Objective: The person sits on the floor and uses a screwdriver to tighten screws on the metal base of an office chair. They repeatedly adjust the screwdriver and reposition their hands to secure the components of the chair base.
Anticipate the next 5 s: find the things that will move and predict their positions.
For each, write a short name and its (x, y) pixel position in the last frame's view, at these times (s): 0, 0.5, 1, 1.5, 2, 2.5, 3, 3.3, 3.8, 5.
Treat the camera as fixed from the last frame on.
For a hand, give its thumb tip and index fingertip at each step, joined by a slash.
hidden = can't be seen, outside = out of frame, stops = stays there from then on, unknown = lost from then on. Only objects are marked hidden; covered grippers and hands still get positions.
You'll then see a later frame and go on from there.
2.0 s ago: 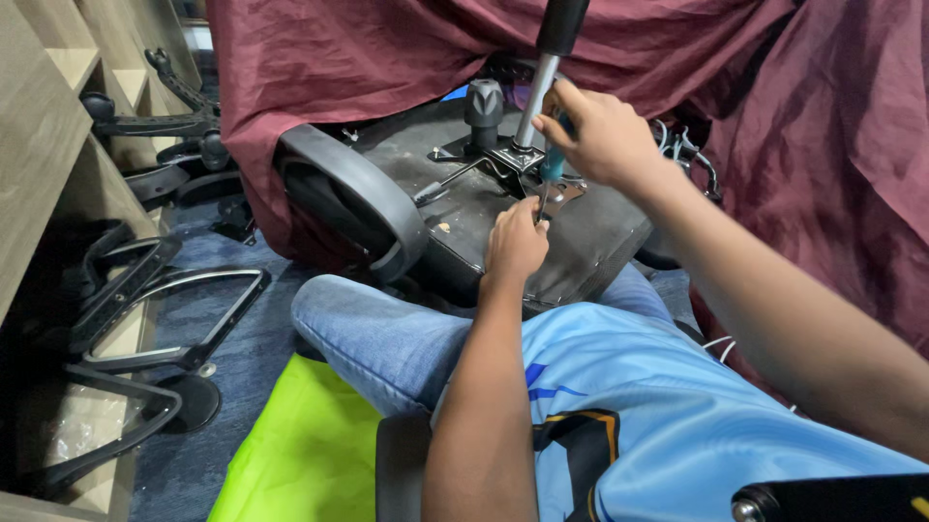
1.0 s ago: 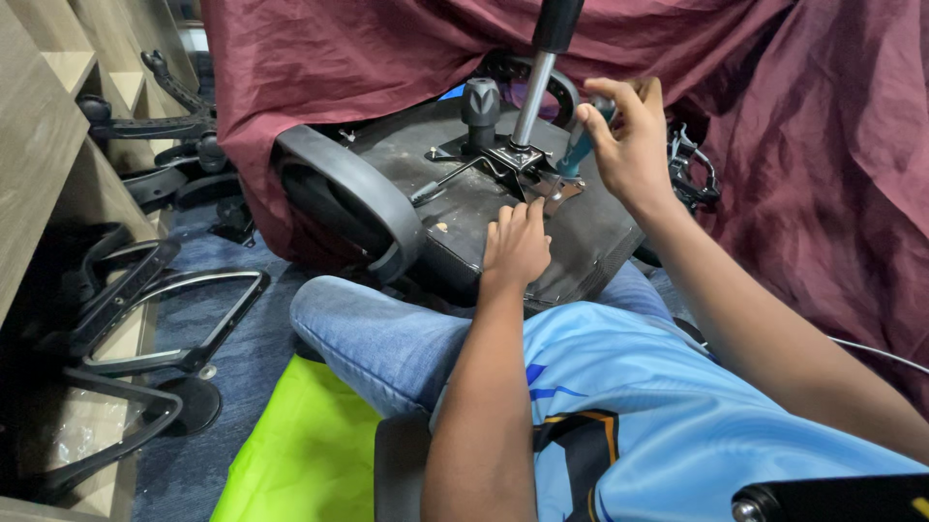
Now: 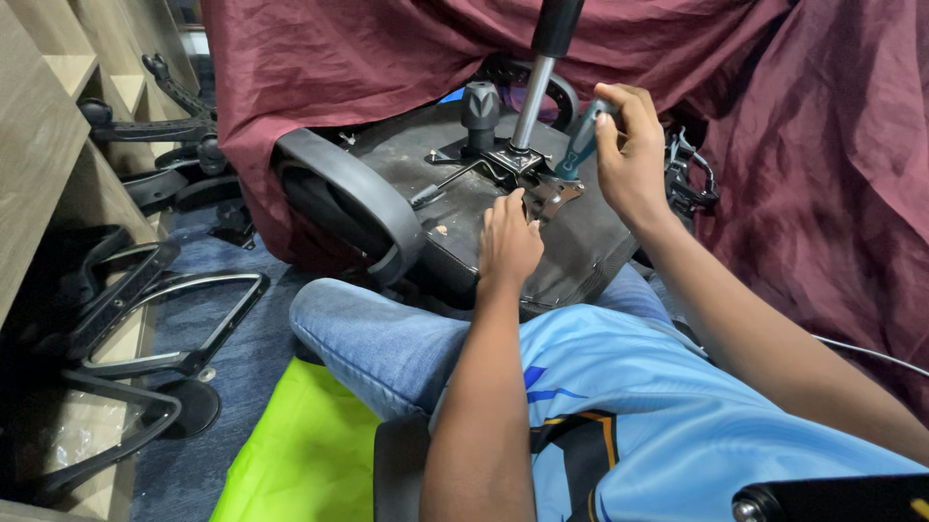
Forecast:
left hand: (536, 222)/(519, 188) (585, 163)/(564, 114) (587, 151)/(566, 109) (579, 146)/(557, 119) (585, 153)/(562, 114) (583, 150)/(570, 110) (584, 154)/(570, 117) (587, 154)/(573, 109) (580, 163)/(568, 124) (584, 151)/(568, 120)
right hand: (596, 112)/(598, 87) (584, 121)/(588, 97) (569, 132)/(585, 105) (571, 135)/(581, 106) (578, 128)/(587, 98) (584, 128)/(589, 95) (576, 134)/(590, 105) (582, 132)/(591, 100) (578, 134)/(589, 108) (574, 141)/(588, 107)

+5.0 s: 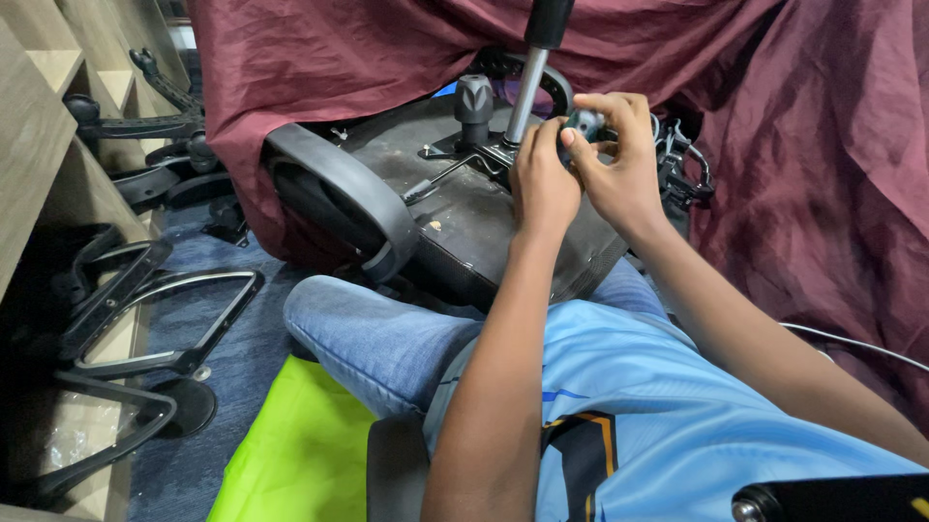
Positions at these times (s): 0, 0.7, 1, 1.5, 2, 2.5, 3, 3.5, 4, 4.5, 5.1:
teal-handled screwdriver: (568, 145) (570, 142) (568, 144) (572, 142) (568, 147) (566, 148) (576, 142) (568, 149) (568, 148) (590, 150) (612, 242)
left hand: (580, 147)/(564, 116) (584, 153)/(565, 116) (582, 148)/(563, 112) (585, 149)/(571, 110) (578, 150)/(562, 124) (575, 160)/(562, 117) (582, 160)/(572, 115) (575, 162)/(567, 125) (579, 160)/(560, 126) (529, 233)/(532, 215) (541, 213)/(527, 209)
right hand: (570, 137)/(583, 102) (582, 128)/(586, 94) (576, 131)/(584, 95) (585, 128)/(589, 97) (573, 136)/(585, 106) (575, 129)/(583, 94) (588, 126)/(590, 91) (576, 135)/(585, 106) (581, 134)/(584, 106) (624, 106)/(631, 80) (621, 181)/(606, 184)

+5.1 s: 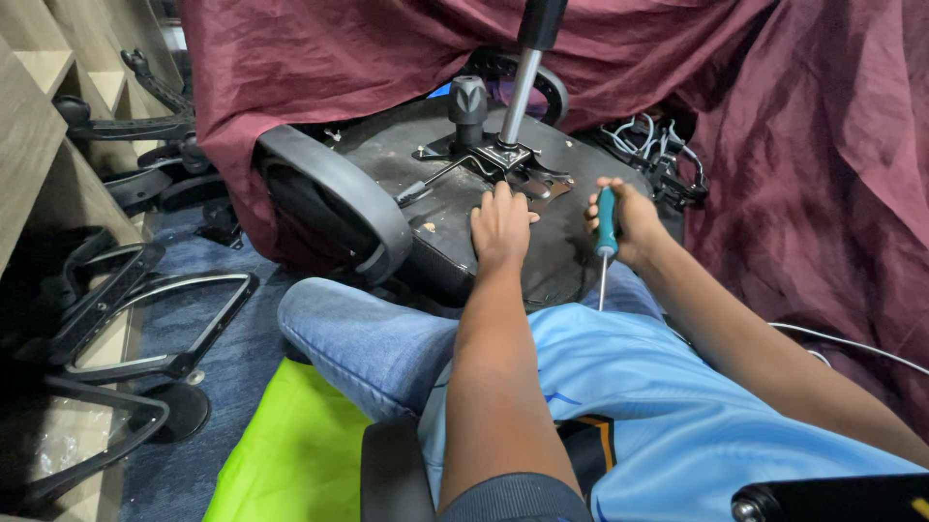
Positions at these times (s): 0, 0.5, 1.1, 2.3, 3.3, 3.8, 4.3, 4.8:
teal-handled screwdriver: (605, 242) (601, 248) (602, 247) (606, 249) (551, 247) (551, 247) (551, 247) (572, 215)
small metal screw: hidden hidden hidden hidden hidden (541, 199) (565, 210) hidden
left hand: (535, 213)/(522, 209) (528, 217)/(526, 213) (530, 212)/(535, 200) (574, 161)/(577, 149) (533, 181)/(532, 170) (534, 190)/(523, 186) (560, 195)/(553, 194) (578, 236)/(561, 210)
right hand: (615, 181)/(600, 184) (607, 199)/(593, 203) (608, 199)/(594, 203) (611, 197)/(597, 200) (557, 204)/(561, 174) (542, 209)/(536, 197) (571, 180)/(562, 185) (598, 189)/(595, 187)

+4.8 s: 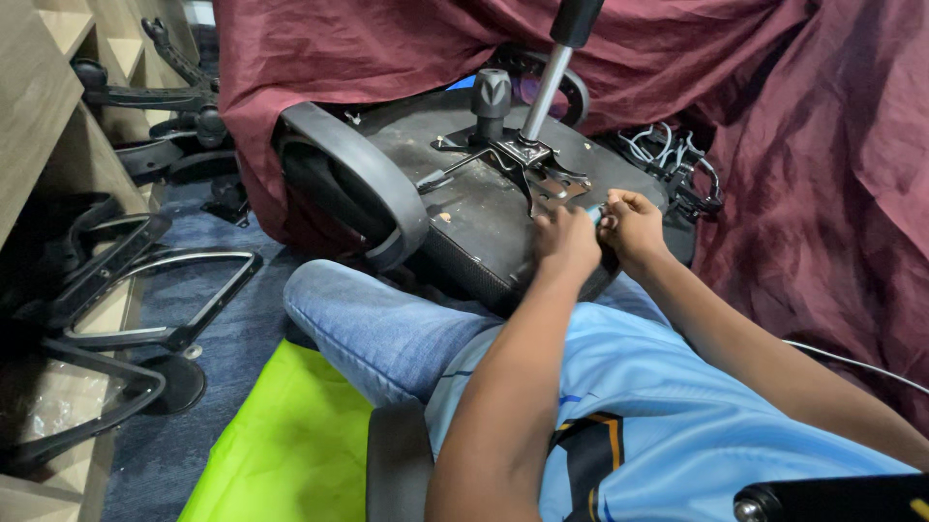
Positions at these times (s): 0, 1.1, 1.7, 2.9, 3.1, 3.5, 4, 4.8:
teal-handled screwdriver: (592, 216) (484, 185) stops
left hand: (590, 240)/(575, 213) (494, 192)/(473, 181) stops
right hand: (613, 195)/(610, 194) (556, 208)/(553, 197) (564, 211)/(566, 202) (553, 204)/(551, 196) (551, 197)/(549, 190) (556, 202)/(552, 195) (555, 221)/(550, 202) (551, 232)/(552, 220)

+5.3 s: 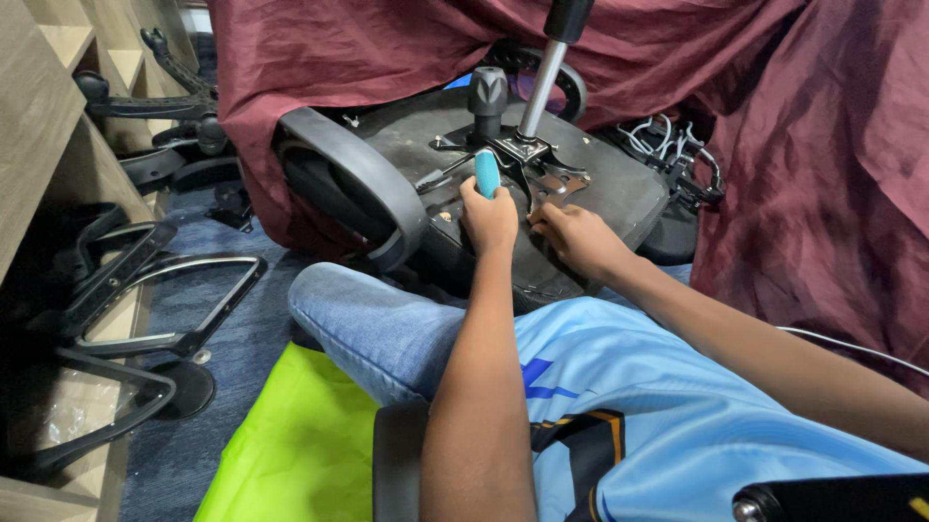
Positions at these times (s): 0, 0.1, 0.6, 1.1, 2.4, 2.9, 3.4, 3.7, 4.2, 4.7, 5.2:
right hand: (540, 229)/(542, 218) (539, 230)/(539, 218) (532, 241)/(522, 225) (536, 223)/(524, 210) (553, 208)/(547, 198) (543, 208)/(540, 201) (543, 212)/(535, 203) (544, 210)/(542, 202) (537, 210)/(548, 203) (536, 211)/(543, 203) (536, 211)/(550, 207)

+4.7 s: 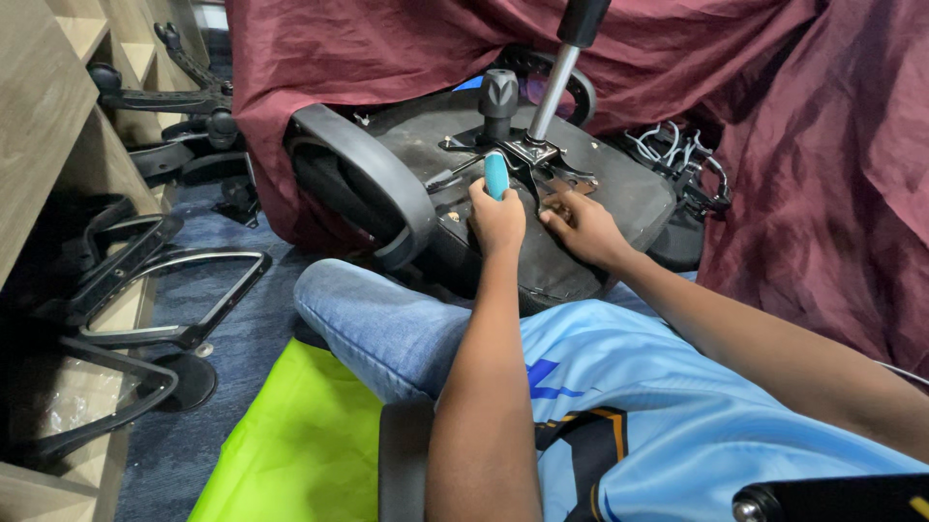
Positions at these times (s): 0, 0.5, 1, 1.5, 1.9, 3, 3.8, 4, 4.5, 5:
teal-handled screwdriver: (496, 181) (495, 181) (496, 181) (496, 183) (496, 183) (536, 182) (614, 151) (608, 149) (597, 163) (602, 157)
left hand: (506, 189)/(486, 178) (506, 191)/(486, 179) (506, 191)/(487, 180) (506, 192)/(486, 181) (506, 191)/(486, 180) (545, 188)/(524, 177) (545, 199)/(530, 199) (547, 216)/(537, 213) (551, 211)/(542, 212) (547, 217)/(547, 212)
right hand: (542, 215)/(549, 208) (542, 215)/(555, 211) (544, 210)/(545, 210) (541, 214)/(548, 214) (544, 215)/(554, 216) (556, 172)/(574, 149) (624, 122)/(678, 71) (609, 123)/(664, 73) (594, 142)/(635, 82) (605, 137)/(658, 82)

